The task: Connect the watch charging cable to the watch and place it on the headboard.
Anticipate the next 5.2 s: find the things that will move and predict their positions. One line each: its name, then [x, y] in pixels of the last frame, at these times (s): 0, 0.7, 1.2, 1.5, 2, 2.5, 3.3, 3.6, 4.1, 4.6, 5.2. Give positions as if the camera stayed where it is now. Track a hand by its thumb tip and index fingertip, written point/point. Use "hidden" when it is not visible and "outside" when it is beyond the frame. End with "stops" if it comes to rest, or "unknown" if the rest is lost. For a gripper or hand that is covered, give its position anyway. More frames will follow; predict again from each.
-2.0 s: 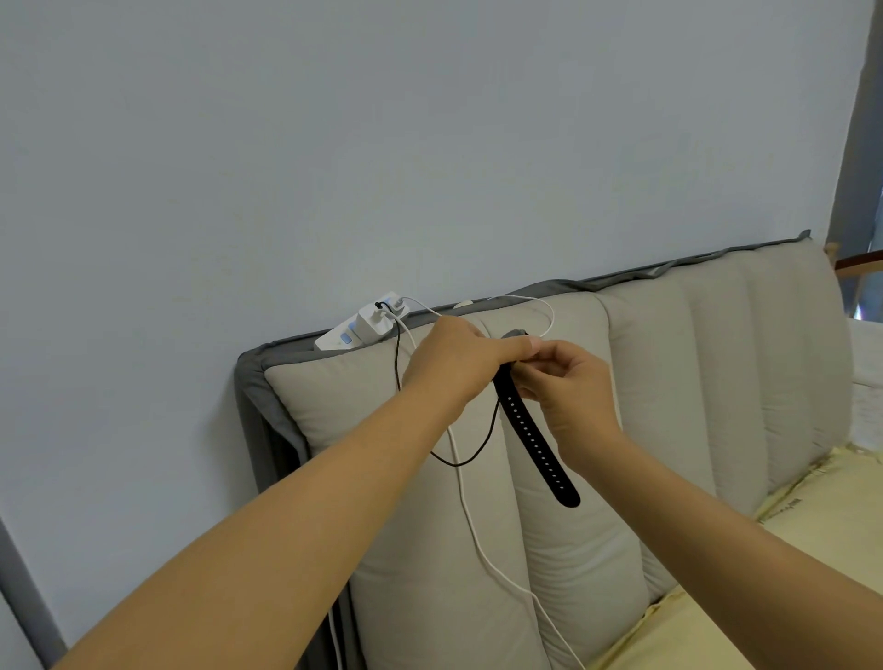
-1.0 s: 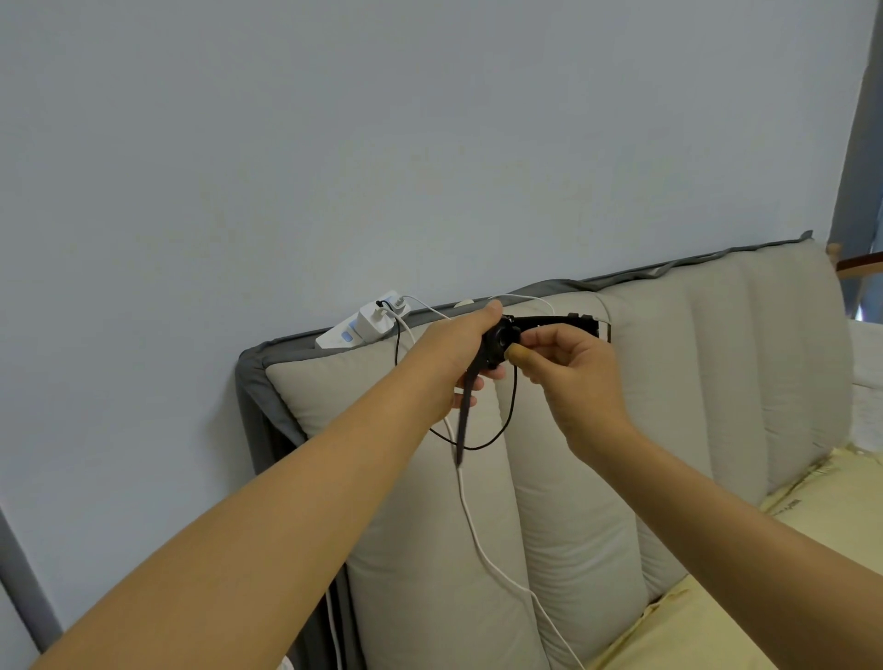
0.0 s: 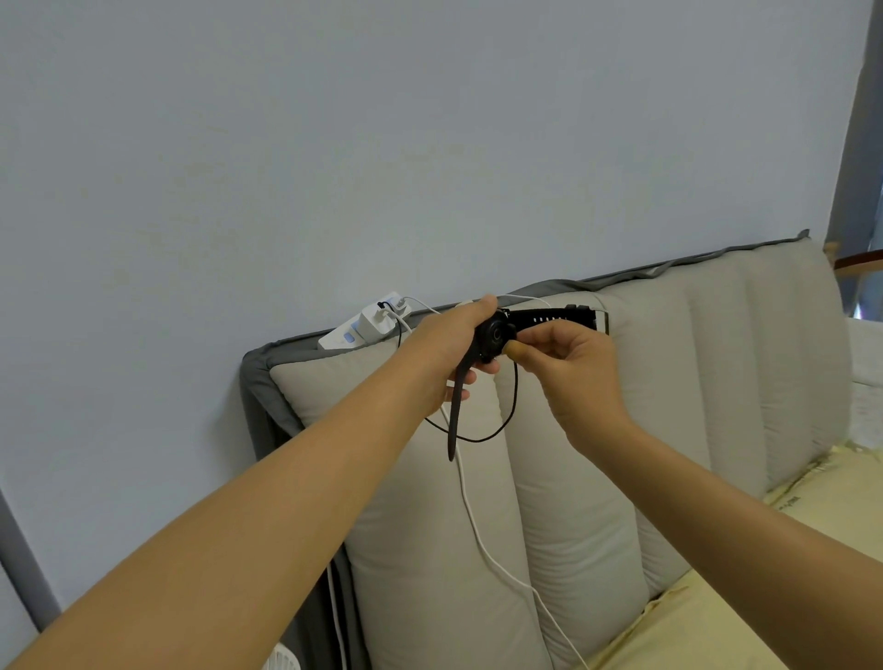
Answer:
black smartwatch: [493, 334] [492, 337] [495, 338] [496, 337] [494, 339] [496, 344] [501, 345] [501, 341] [498, 341] [494, 341] [484, 318]
black charging cable: [458, 438] [460, 439] [459, 439] [459, 439] [463, 438] [468, 433] [472, 430] [464, 429] [457, 435] [453, 446] [442, 428]
left hand: [493, 293]/[503, 333] [499, 296]/[500, 337] [502, 296]/[500, 336] [501, 296]/[503, 334] [499, 296]/[496, 334] [505, 301]/[494, 339] [514, 305]/[506, 342] [514, 301]/[503, 338] [527, 305]/[499, 345] [515, 332]/[483, 359] [506, 312]/[478, 319]
right hand: [507, 343]/[512, 338] [507, 338]/[511, 333] [512, 341]/[514, 336] [513, 339]/[510, 338] [514, 342]/[511, 339] [516, 343]/[509, 341] [520, 339]/[514, 337] [521, 338]/[515, 331] [522, 344]/[518, 338] [532, 355]/[532, 346] [519, 321]/[523, 314]

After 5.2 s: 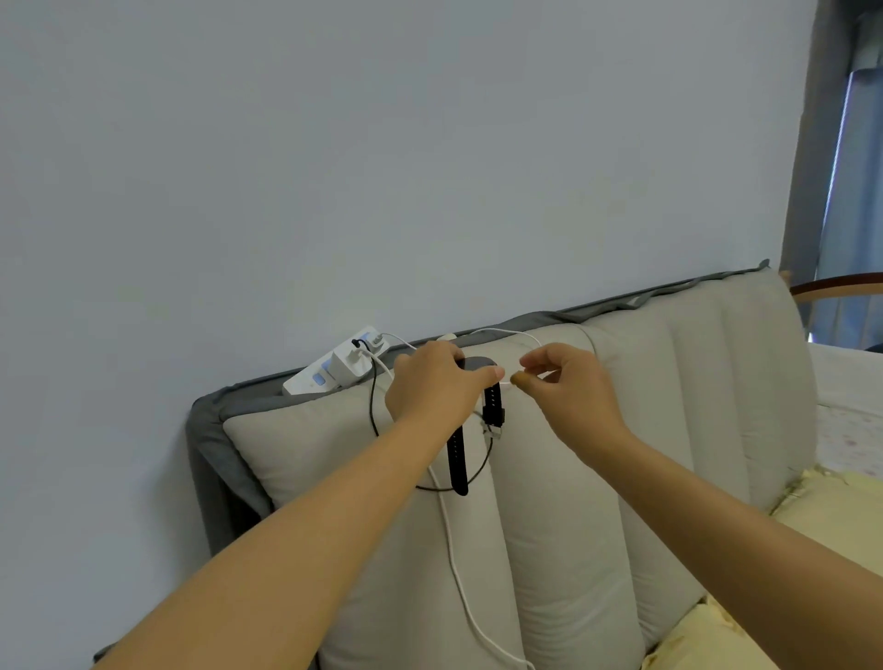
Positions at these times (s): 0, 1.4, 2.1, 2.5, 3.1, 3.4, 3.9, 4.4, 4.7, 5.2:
black smartwatch: [476, 365] [451, 443] [410, 651] [420, 616] [395, 361] [428, 286] [474, 292] [442, 301] [441, 295] [460, 288]
black charging cable: [428, 489] [445, 503] [445, 503] [441, 491] [427, 530] [406, 465] [429, 454] [406, 477] [405, 477] [416, 462]
left hand: [501, 359]/[468, 365] [478, 440]/[448, 436] [436, 640]/[421, 651] [442, 608]/[426, 622] [412, 323]/[395, 354] [444, 240]/[432, 279] [488, 253]/[482, 290] [458, 262]/[453, 298] [455, 255]/[450, 291] [471, 248]/[471, 295]
right hand: [515, 368]/[519, 360] [490, 475]/[495, 457] outside/[472, 644] [477, 643]/[474, 645] [452, 416]/[451, 404] [464, 303]/[467, 295] [509, 306]/[520, 291] [482, 322]/[471, 299] [489, 310]/[469, 303] [495, 292]/[489, 294]

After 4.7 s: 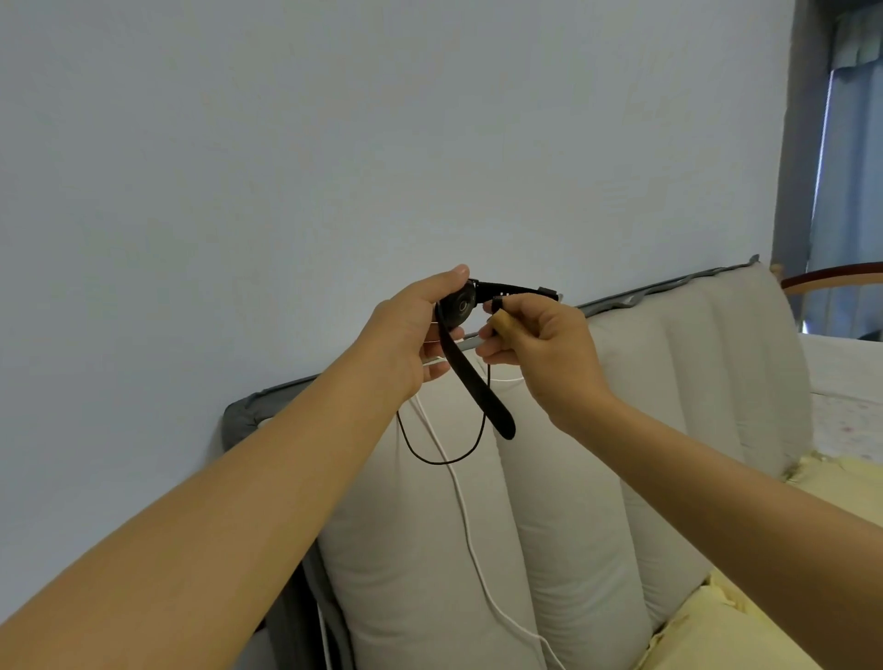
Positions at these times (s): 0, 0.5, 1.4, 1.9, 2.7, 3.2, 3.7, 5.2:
black smartwatch: [458, 304] [474, 297] [485, 297] [491, 297] [505, 286] [515, 285] [519, 288] [518, 315]
black charging cable: [430, 463] [440, 450] [441, 445] [445, 441] [447, 441] [453, 437] [454, 436] [461, 453]
left hand: [469, 270]/[465, 300] [483, 264]/[483, 302] [495, 266]/[496, 305] [495, 266]/[504, 320] [508, 255]/[525, 314] [530, 253]/[527, 302] [533, 254]/[530, 305] [534, 286]/[529, 332]
right hand: [499, 315]/[482, 309] [504, 299]/[499, 301] [511, 295]/[507, 298] [519, 295]/[515, 294] [534, 290]/[531, 293] [542, 289]/[543, 283] [544, 292]/[553, 288] [527, 308]/[530, 316]

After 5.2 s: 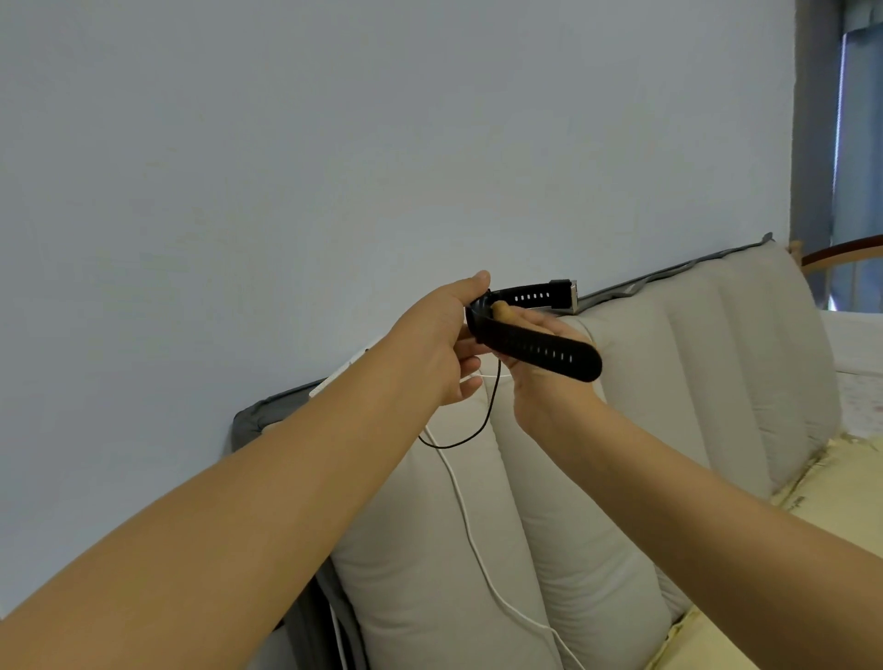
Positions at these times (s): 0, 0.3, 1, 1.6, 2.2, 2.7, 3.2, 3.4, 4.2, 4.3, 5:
black smartwatch: [481, 312] [480, 316] [497, 314] [497, 313] [498, 312] [501, 311] [501, 310] [500, 312] [502, 311] stops
black charging cable: [443, 448] [448, 440] [457, 429] [459, 433] [460, 425] [467, 430] [471, 426] stops
left hand: [495, 283]/[493, 328] [493, 284]/[495, 331] [501, 283]/[511, 337] [500, 281]/[507, 337] [503, 283]/[510, 338] [506, 281]/[513, 336] [507, 280]/[516, 333] [507, 285]/[516, 334] [508, 281]/[517, 332] [512, 283]/[521, 335] [512, 278]/[524, 336]
right hand: [493, 305]/[496, 312] [500, 305]/[505, 308] [526, 305]/[528, 300] [523, 309]/[520, 304] [519, 308]/[518, 300] [524, 309]/[518, 300] [525, 307]/[522, 298] [523, 305]/[518, 298] [526, 305]/[520, 297] [532, 304]/[526, 294] [535, 306]/[530, 297]

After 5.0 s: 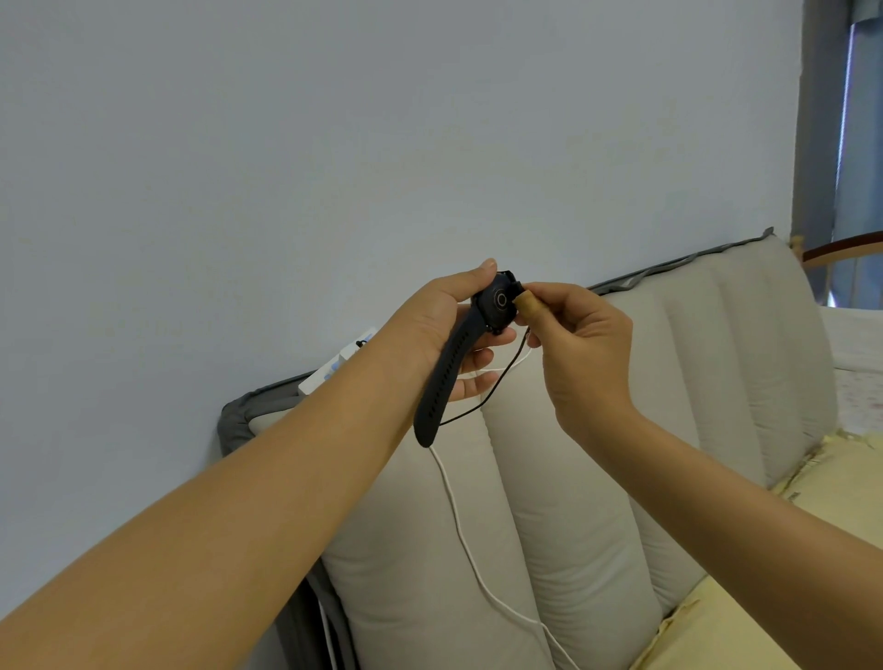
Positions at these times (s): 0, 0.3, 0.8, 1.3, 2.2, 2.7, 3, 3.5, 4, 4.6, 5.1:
black smartwatch: [497, 301] [496, 298] [490, 299] [487, 300] [494, 301] [497, 300] [493, 302] [489, 325] [482, 363] [478, 360] [468, 358]
black charging cable: [455, 417] [455, 419] [453, 416] [453, 413] [457, 422] [458, 426] [455, 426] [443, 460] [435, 483] [435, 468] [437, 468]
left hand: [500, 268]/[512, 328] [499, 266]/[513, 325] [494, 269]/[503, 323] [490, 270]/[500, 323] [498, 271]/[508, 327] [501, 271]/[510, 324] [498, 271]/[505, 328] [524, 292]/[502, 323] [515, 337]/[490, 356] [528, 330]/[481, 342] [509, 326]/[469, 343]
right hand: [524, 297]/[518, 289] [525, 295]/[520, 288] [511, 295]/[521, 287] [511, 295]/[523, 285] [517, 302]/[519, 293] [520, 304]/[522, 300] [515, 306]/[517, 300] [495, 336]/[502, 335] [484, 370]/[483, 367] [484, 358]/[480, 353] [479, 355]/[479, 347]

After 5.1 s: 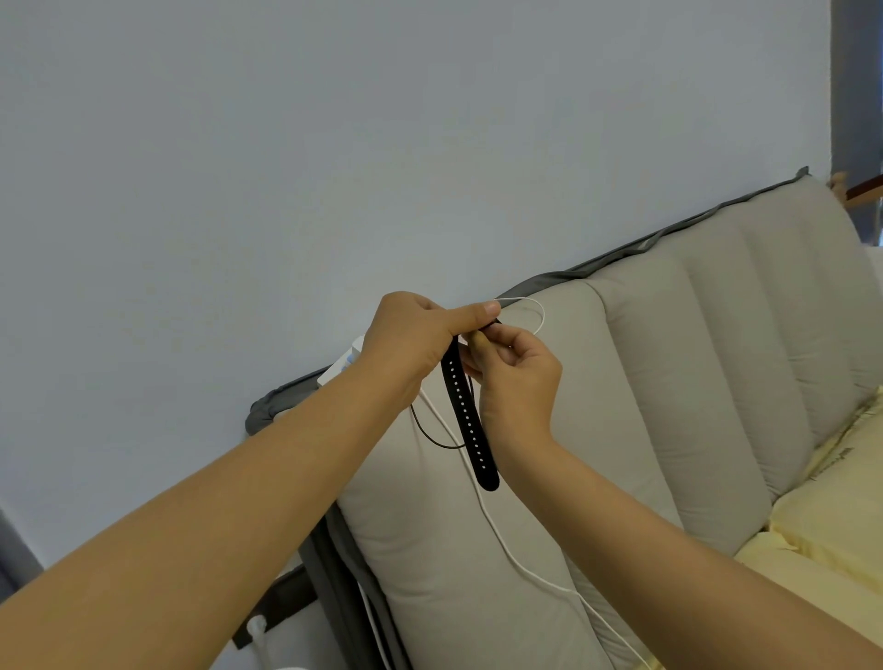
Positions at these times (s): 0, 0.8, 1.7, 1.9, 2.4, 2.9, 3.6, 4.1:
black smartwatch: [462, 336] [492, 326] [495, 309] [495, 309] [493, 310] [486, 308] [491, 307] [491, 316]
left hand: [497, 300]/[464, 321] [524, 290]/[491, 319] [516, 267]/[501, 306] [516, 265]/[501, 305] [514, 270]/[500, 306] [506, 266]/[488, 304] [509, 267]/[493, 303] [516, 280]/[483, 306]
right hand: [474, 332]/[473, 324] [490, 336]/[486, 333] [490, 336]/[486, 335] [488, 333]/[487, 333] [485, 328]/[480, 325] [484, 333]/[480, 331] [492, 333]/[485, 330] [488, 317]/[488, 318]

